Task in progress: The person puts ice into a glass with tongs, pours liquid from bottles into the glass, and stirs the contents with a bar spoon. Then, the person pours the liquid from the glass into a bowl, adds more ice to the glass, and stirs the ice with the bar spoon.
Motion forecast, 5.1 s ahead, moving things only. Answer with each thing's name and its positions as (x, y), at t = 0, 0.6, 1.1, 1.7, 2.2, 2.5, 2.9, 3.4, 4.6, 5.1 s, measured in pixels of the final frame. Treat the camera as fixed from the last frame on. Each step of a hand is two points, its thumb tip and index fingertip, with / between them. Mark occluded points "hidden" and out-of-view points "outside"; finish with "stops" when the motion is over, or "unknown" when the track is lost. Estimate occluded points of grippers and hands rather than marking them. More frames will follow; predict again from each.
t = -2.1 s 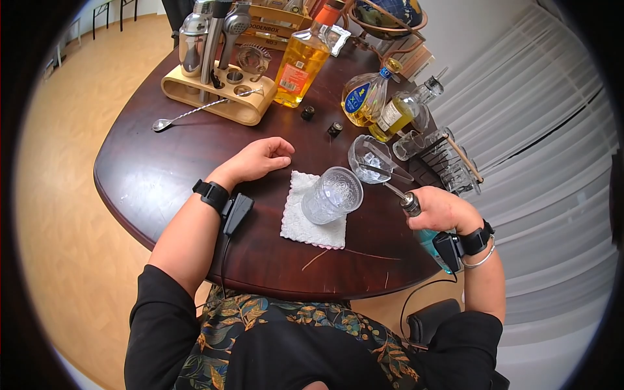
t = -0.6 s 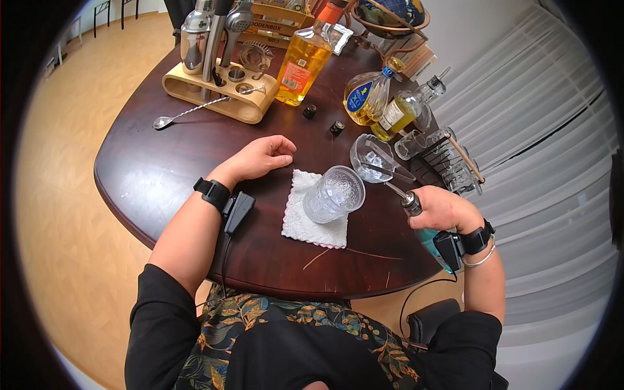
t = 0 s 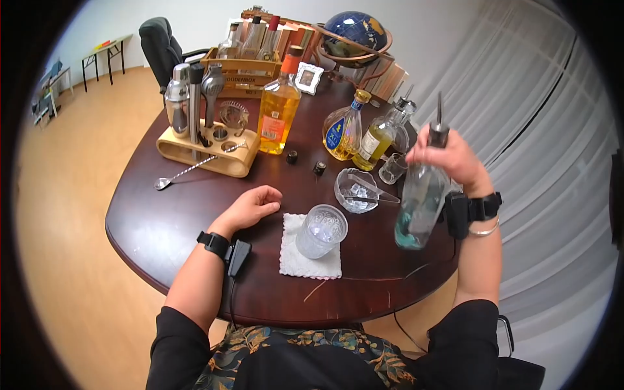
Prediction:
clear blue-tinted bottle with pour spout: (423, 193) (337, 117) (329, 123) (334, 122) stops
textured clear glass with ice: (321, 232) (321, 232) (321, 232) (321, 232) (319, 222) (344, 185) (352, 187) (343, 188) (361, 189) (346, 195)
left hand: (277, 206)/(280, 198) (279, 206)/(282, 199) (279, 206)/(282, 199) (279, 202)/(282, 196) (275, 162)/(276, 157) (276, 175)/(278, 170) (283, 176)/(288, 177) (272, 170)/(277, 171) (283, 176)/(286, 176) (283, 178)/(285, 175)
right hand: (417, 152)/(423, 147) (346, 80)/(350, 86) (333, 86)/(341, 90) (352, 258)/(350, 204) (313, 243)/(325, 197) (353, 186)/(352, 162) (338, 194)/(367, 169) (326, 207)/(362, 171) (376, 187)/(366, 169) (353, 200)/(358, 172)

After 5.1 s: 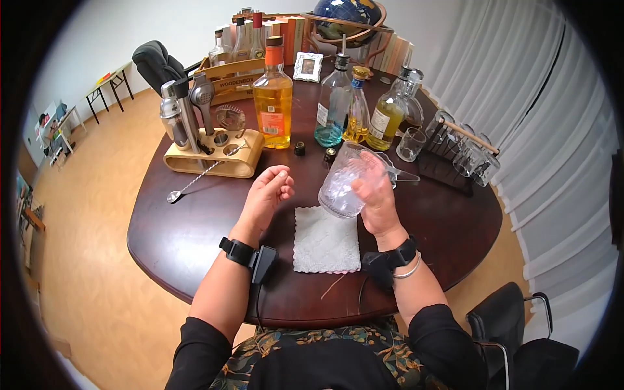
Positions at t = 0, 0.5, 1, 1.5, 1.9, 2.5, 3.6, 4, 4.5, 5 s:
textured clear glass with ice: (351, 181) (339, 182) (364, 172) (335, 184) (365, 172) (348, 182) (357, 177) (338, 182) (345, 187) (331, 192)
left hand: (283, 173)/(287, 169) (285, 173)/(289, 171) (285, 173)/(288, 171) (287, 175)/(290, 174) (288, 176)/(291, 174) (289, 177)/(292, 175) (290, 176)/(291, 175) (290, 177)/(292, 175) (291, 179)/(293, 179) (295, 183)/(297, 183)
right hand: (355, 186)/(362, 154) (332, 203)/(356, 158) (385, 167)/(366, 149) (330, 204)/(352, 160) (375, 174)/(376, 147) (336, 198)/(360, 154) (372, 176)/(361, 152) (329, 206)/(353, 158) (336, 201)/(354, 156) (315, 209)/(345, 161)

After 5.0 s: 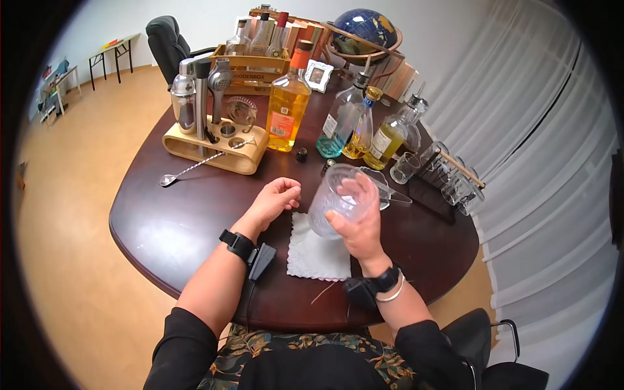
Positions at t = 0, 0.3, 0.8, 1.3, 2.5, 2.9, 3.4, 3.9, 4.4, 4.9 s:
textured clear glass with ice: (340, 202) (353, 202) (353, 206) (360, 207) (329, 230) (359, 227) (367, 206) (376, 185) (362, 180) (336, 207)
right hand: (326, 216)/(357, 175) (339, 213)/(371, 178) (346, 215)/(375, 180) (351, 213)/(382, 184) (323, 246)/(350, 198) (349, 240)/(378, 199) (356, 212)/(388, 184) (367, 186)/(399, 166) (349, 187)/(384, 163) (322, 225)/(357, 179)

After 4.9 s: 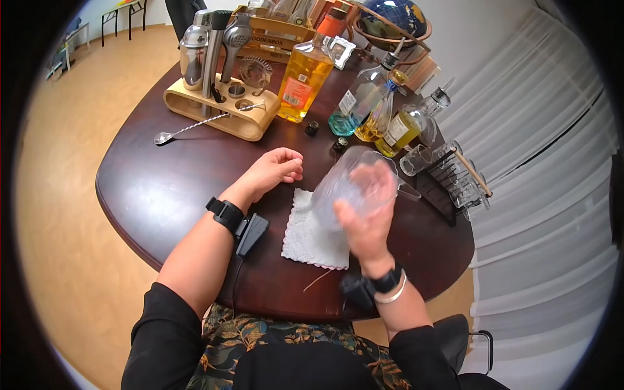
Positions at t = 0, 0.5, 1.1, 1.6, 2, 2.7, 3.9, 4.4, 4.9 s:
textured clear glass with ice: (350, 190) (337, 216) (343, 210) (344, 226) (373, 200) (346, 222) (366, 177) (355, 183) (344, 203)
left hand: (300, 162)/(301, 162) (301, 162)/(302, 164) (303, 166)/(303, 165) (304, 167)/(304, 165) (303, 168)/(303, 165) (303, 169)/(304, 166) (298, 141)/(316, 153) (306, 147)/(313, 159) (305, 143)/(314, 156)
right hand: (332, 208)/(377, 163) (323, 231)/(361, 181) (327, 232)/(369, 180) (328, 249)/(366, 196) (363, 207)/(398, 177) (334, 242)/(370, 194) (342, 193)/(388, 158) (329, 204)/(378, 162) (323, 226)/(364, 179)

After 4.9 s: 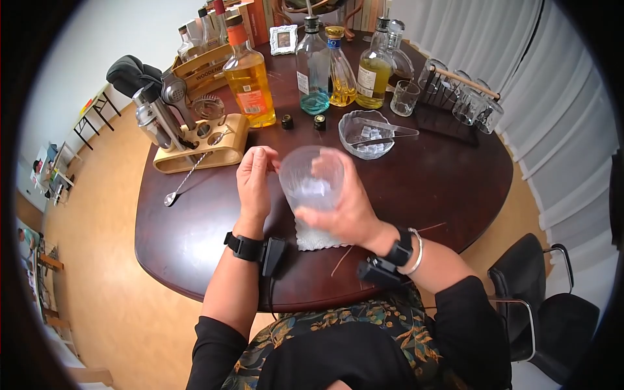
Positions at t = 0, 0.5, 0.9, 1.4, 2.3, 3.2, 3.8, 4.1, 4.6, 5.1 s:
textured clear glass with ice: (313, 183) (319, 189) (347, 145) (345, 129) (309, 176) (352, 156) (333, 186) stops
long twisted metal bar spoon: (196, 165) (196, 165) (196, 165) (196, 165) (196, 165) (196, 165) (196, 165) (196, 165) (196, 165) (218, 145)
left hand: (258, 149)/(275, 153) (258, 149)/(276, 156) (256, 147)/(273, 154) (256, 147)/(273, 154) (262, 149)/(277, 157) (264, 149)/(278, 156) (266, 148)/(278, 155) (252, 146)/(255, 147) (202, 172)/(188, 161) (197, 169)/(199, 170)
right hand: (301, 214)/(325, 151) (306, 224)/(332, 157) (327, 160)/(362, 118) (323, 142)/(361, 103) (296, 209)/(321, 145) (332, 169)/(362, 128) (321, 214)/(341, 161) (324, 215)/(339, 160) (361, 184)/(348, 153) (319, 146)/(317, 119)

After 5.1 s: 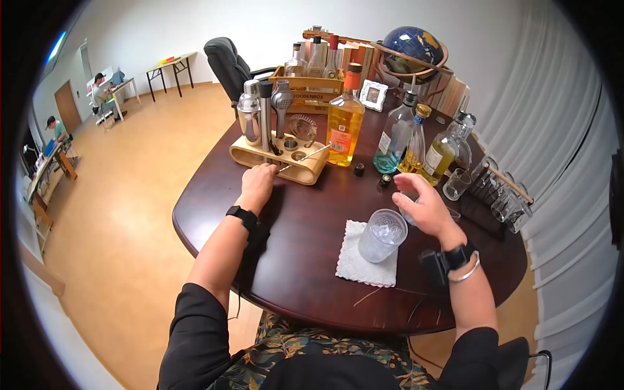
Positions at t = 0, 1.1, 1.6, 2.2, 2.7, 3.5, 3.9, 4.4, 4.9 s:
textured clear glass with ice: (382, 236) (382, 236) (382, 236) (382, 236) (382, 235) (385, 250) (381, 250) (372, 231) (375, 235)
long twisted metal bar spoon: (295, 162) (343, 135) (434, 150) (438, 210) (424, 211) (416, 225) (407, 231) (422, 224) (407, 208)
left hand: (272, 173)/(273, 174) (274, 169)/(274, 164) (273, 184)/(275, 180) (327, 218)/(330, 208) (375, 261)/(387, 216) (382, 275)/(391, 229) (375, 268)/(387, 226) (369, 257)/(375, 210) (368, 259)/(374, 212)
right hand: (393, 198)/(397, 178) (377, 110)/(374, 116) (490, 121)/(480, 123) (467, 183)/(464, 174) (436, 189)/(416, 201) (434, 211)/(412, 227) (412, 226)/(400, 235) (487, 208)/(453, 220) (428, 191)/(412, 212)

